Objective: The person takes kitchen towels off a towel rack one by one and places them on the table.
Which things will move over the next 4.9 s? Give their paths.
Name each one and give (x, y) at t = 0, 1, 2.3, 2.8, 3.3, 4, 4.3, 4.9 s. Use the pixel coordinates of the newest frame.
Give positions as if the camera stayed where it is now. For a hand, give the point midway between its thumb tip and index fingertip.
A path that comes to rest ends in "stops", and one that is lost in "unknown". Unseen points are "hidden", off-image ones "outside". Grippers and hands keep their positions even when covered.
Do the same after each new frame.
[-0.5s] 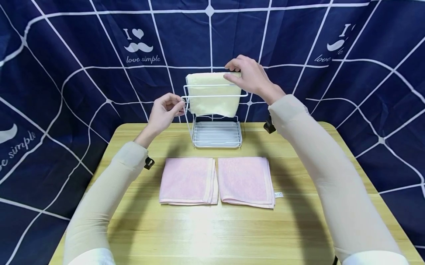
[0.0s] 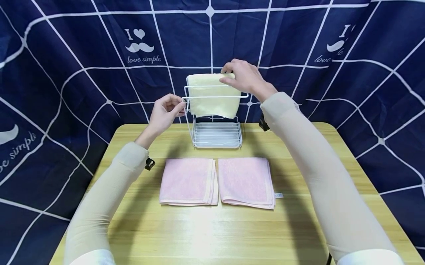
pale yellow towel: (214, 94) (214, 94) (226, 75) (230, 69) (241, 65) (269, 58) (279, 61) (298, 81)
right hand: (227, 75) (229, 74) (243, 53) (251, 48) (265, 42) (294, 26) (305, 30) (330, 49)

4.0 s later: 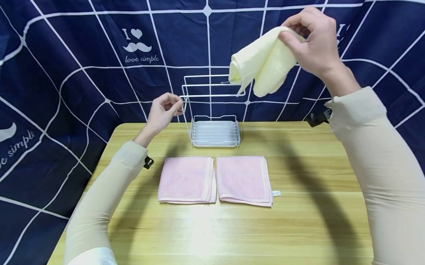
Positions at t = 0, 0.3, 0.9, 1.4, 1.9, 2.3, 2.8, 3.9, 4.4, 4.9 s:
pale yellow towel: (264, 60) (274, 63) (293, 84) (306, 115) (303, 140) (306, 156) (315, 172) (319, 192) (312, 188) (305, 185)
right hand: (290, 28) (302, 32) (326, 52) (332, 89) (324, 119) (325, 139) (332, 157) (338, 175) (327, 167) (317, 163)

